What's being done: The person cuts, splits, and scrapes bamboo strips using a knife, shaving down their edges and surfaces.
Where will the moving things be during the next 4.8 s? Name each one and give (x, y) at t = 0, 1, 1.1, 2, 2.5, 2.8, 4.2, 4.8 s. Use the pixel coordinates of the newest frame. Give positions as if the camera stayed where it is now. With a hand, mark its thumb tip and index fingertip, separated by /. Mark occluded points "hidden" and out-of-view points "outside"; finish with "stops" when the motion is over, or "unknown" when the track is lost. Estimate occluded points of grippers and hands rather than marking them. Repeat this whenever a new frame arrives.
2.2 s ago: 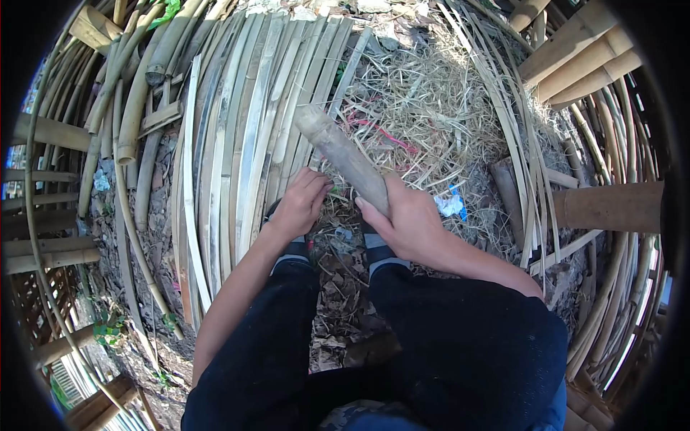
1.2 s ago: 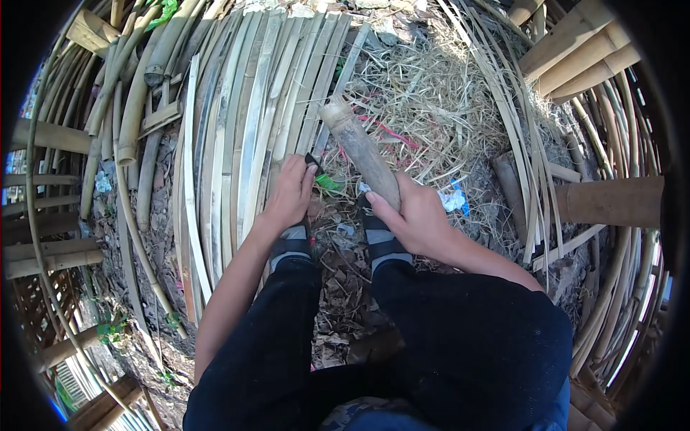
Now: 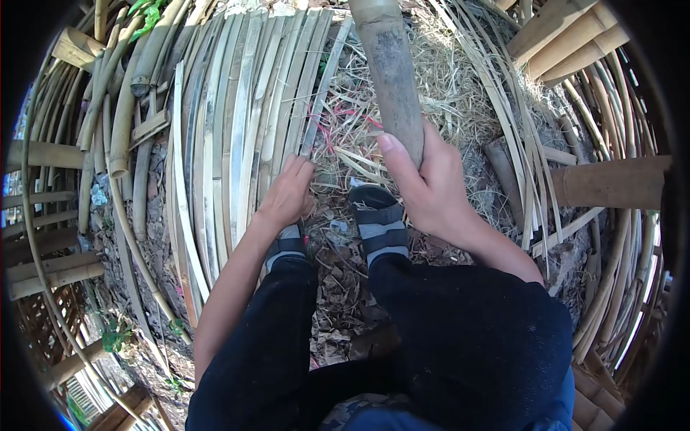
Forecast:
short thick bamboo piece: (390, 81) (462, 123) stops
green-handled knife: hidden (358, 166) (364, 169) (423, 158) hidden hidden hidden hidden
long pale bamboo strip: (178, 185) (178, 185) (178, 185) (167, 208) (37, 177) hidden (259, 94) (272, 138)
left hand: (308, 180)/(313, 172) (198, 192)/(187, 182) (190, 206)/(175, 194) (175, 241)/(167, 236) (61, 369)/(57, 351) unknown
right hand: (377, 145)/(391, 147) (356, 189)/(368, 195) (362, 190)/(375, 198) (424, 182)/(432, 178) unknown

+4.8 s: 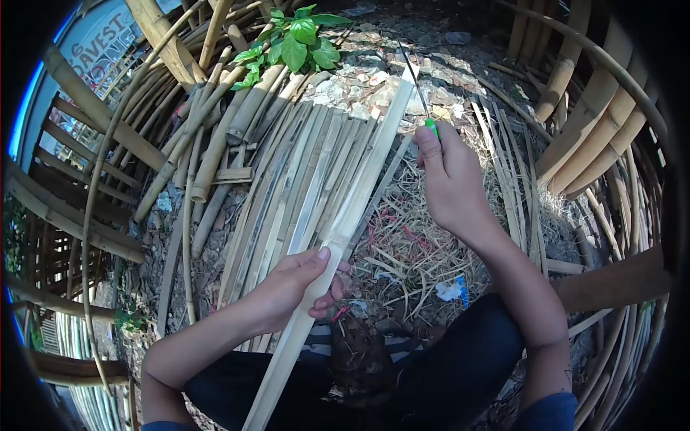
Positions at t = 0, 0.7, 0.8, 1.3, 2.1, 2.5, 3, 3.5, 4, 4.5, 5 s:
green-handled knife: (424, 108) (395, 169) (388, 182) (396, 316) (375, 302) (378, 308) (455, 217) (416, 233) (475, 233) (391, 281) (380, 277)
long pale bamboo strip: (336, 239) (296, 260) (328, 264) (415, 299) (361, 283) (369, 290) (358, 292) (369, 283) (364, 287) (369, 292) (358, 295)
left hand: (324, 245)/(348, 266) (281, 240)/(341, 264) (309, 265)/(359, 286) (383, 333)/(387, 345) (342, 296)/(359, 302) (346, 307)/(356, 322) (337, 313)/(344, 329) (348, 304)/(356, 317) (347, 301)/(354, 316) (349, 306)/(354, 326) (325, 280)/(374, 303)
right hand: (424, 122)/(428, 143) (401, 185)/(398, 213) (417, 213)/(414, 231) (401, 335)/(437, 323) (385, 323)/(414, 316) (383, 323)/(421, 312) (454, 247)/(469, 248) (413, 278)/(434, 262) (472, 308)/(476, 293) (399, 314)/(417, 302) (393, 307)/(412, 289)

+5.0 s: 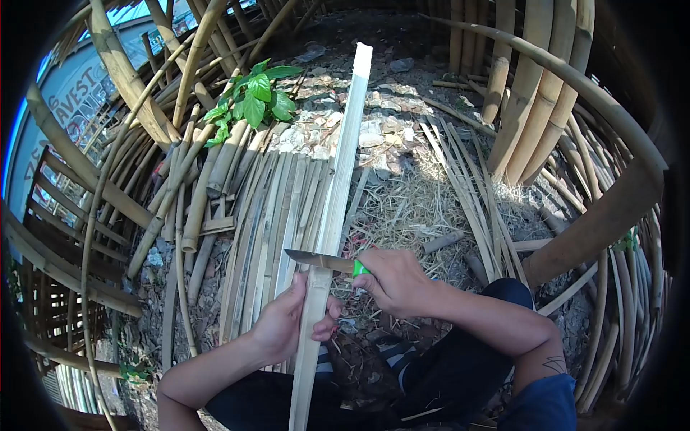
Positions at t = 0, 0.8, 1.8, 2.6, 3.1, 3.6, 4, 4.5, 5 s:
green-handled knife: (337, 264) (317, 283) (319, 293) (326, 293) (325, 275) (348, 252) (365, 227) (348, 249) (362, 232)
long pale bamboo strip: (321, 274) (317, 278) (319, 288) (318, 291) (305, 292) (311, 301) stops
left hand: (299, 270)/(337, 283) (307, 290)/(317, 302) (299, 299)/(320, 327) (295, 306)/(316, 335) (280, 312)/(304, 340) (283, 325)/(304, 349) (279, 325)/(298, 349) (288, 334)/(294, 354) (290, 339)/(294, 360)
right hand: (350, 282)/(365, 271) (326, 301)/(351, 287) (329, 305)/(353, 294) (333, 305)/(361, 287) (336, 287)/(358, 282) (355, 264)/(380, 257) (371, 241)/(391, 242) (356, 262)/(379, 256) (368, 242)/(389, 235)

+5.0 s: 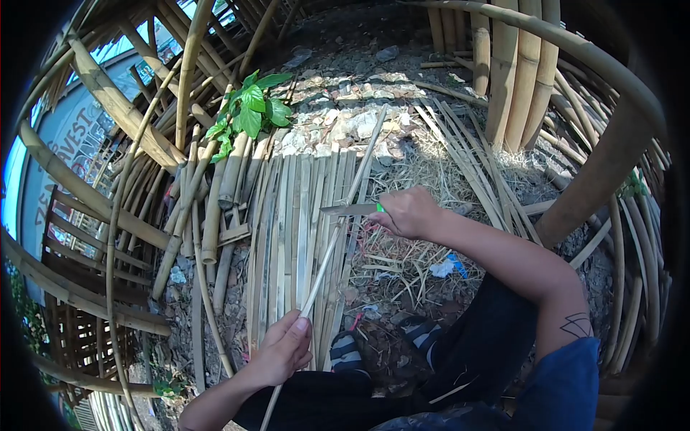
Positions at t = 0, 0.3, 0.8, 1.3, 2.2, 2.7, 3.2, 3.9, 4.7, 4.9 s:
green-handled knife: (363, 209) (377, 181) (388, 157) (369, 174) (370, 157) (332, 263) (334, 257) (320, 291) (318, 317) (321, 314)
long pale bamboo strip: (319, 276) (316, 272) (314, 271) (329, 271) (304, 269) (325, 279) (319, 283) (310, 276) (313, 299) (313, 298)
left hand: (304, 315)/(311, 337) (296, 318)/(305, 341) (289, 328)/(297, 349) (297, 338)/(301, 358) (265, 327)/(298, 343) (302, 334)/(305, 349) (300, 334)/(310, 340) (288, 332)/(307, 345) (297, 324)/(317, 339) (303, 327)/(318, 337)
right hand: (370, 217)/(390, 209) (383, 184)/(401, 183) (391, 166)/(412, 170) (372, 186)/(393, 186) (384, 165)/(398, 184) (339, 274)/(361, 262) (342, 267)/(363, 250) (333, 297)/(354, 285) (326, 322)/(350, 302) (330, 322)/(353, 296)

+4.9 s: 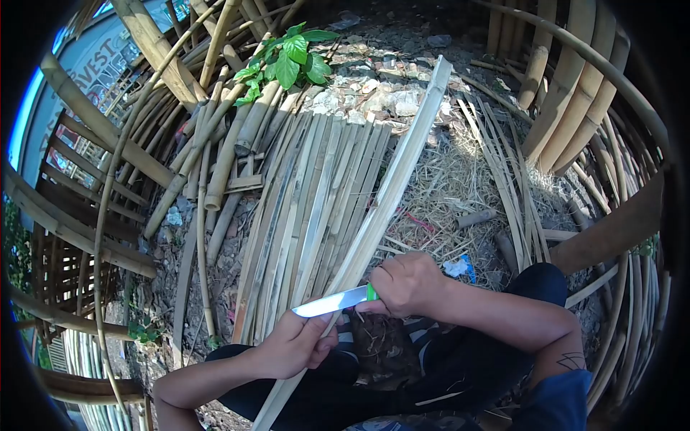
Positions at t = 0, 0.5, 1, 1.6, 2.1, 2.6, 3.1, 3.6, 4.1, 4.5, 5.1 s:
green-handled knife: (349, 297) (430, 159) (352, 292) (347, 295) (362, 255) (364, 261) (344, 286) (360, 255) (358, 265) (360, 259) (382, 209)
long pale bamboo strip: (347, 278) (358, 281) (350, 248) (342, 265) (347, 276) (341, 278) (331, 269) (347, 274) (354, 258) (356, 246) (330, 245)
left hand: (330, 311)/(342, 323) (322, 333)/(337, 351) (316, 308)/(344, 333) (340, 319)/(339, 312) (344, 338)/(337, 332) (344, 346)/(334, 319) (329, 338)/(321, 333) (336, 341)/(329, 330) (344, 332)/(325, 324) (348, 329)/(320, 327) (329, 323)/(313, 317)
right hand: (358, 308)/(389, 283) (440, 172)/(446, 198) (363, 304)/(388, 289) (357, 307)/(387, 291) (365, 279)/(392, 271) (372, 273)/(401, 262) (352, 298)/(378, 284) (375, 259)/(391, 265) (370, 277)/(397, 257) (373, 271)/(403, 248) (393, 219)/(411, 225)

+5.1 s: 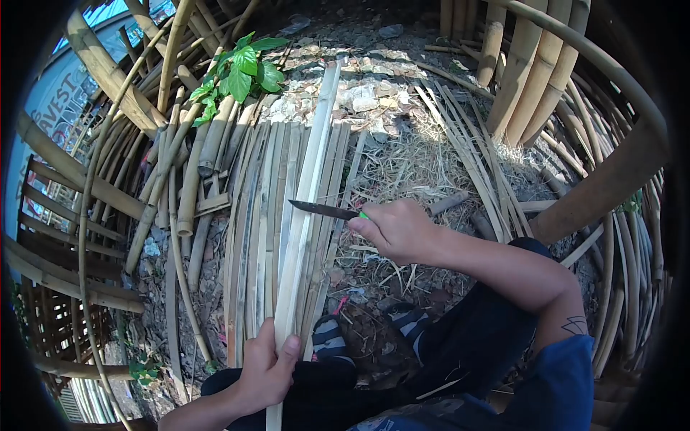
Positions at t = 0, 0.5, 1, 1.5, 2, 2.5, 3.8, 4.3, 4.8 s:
green-handled knife: (341, 213) (310, 304) (327, 283) (332, 277) (352, 229) (349, 248) (353, 195) (323, 294) (357, 215)
long pale bamboo strip: (294, 259) (300, 272) (323, 271) (325, 268) (320, 276) (325, 276) (320, 266) (327, 283) (305, 291)
left hand: (306, 338)/(291, 333) (307, 329)/(318, 339) (318, 335)/(324, 345) (316, 336)/(319, 347) (317, 341)/(318, 353) (314, 352)/(317, 363) (303, 348)/(302, 355) (309, 350)/(296, 352) (291, 352)/(279, 357)
right hand: (353, 223)/(374, 225) (323, 316)/(356, 293) (336, 295)/(370, 271) (342, 288)/(375, 259) (356, 243)/(389, 234) (358, 258)/(383, 240) (366, 213)/(384, 221) (335, 306)/(364, 284) (362, 229)/(384, 235)

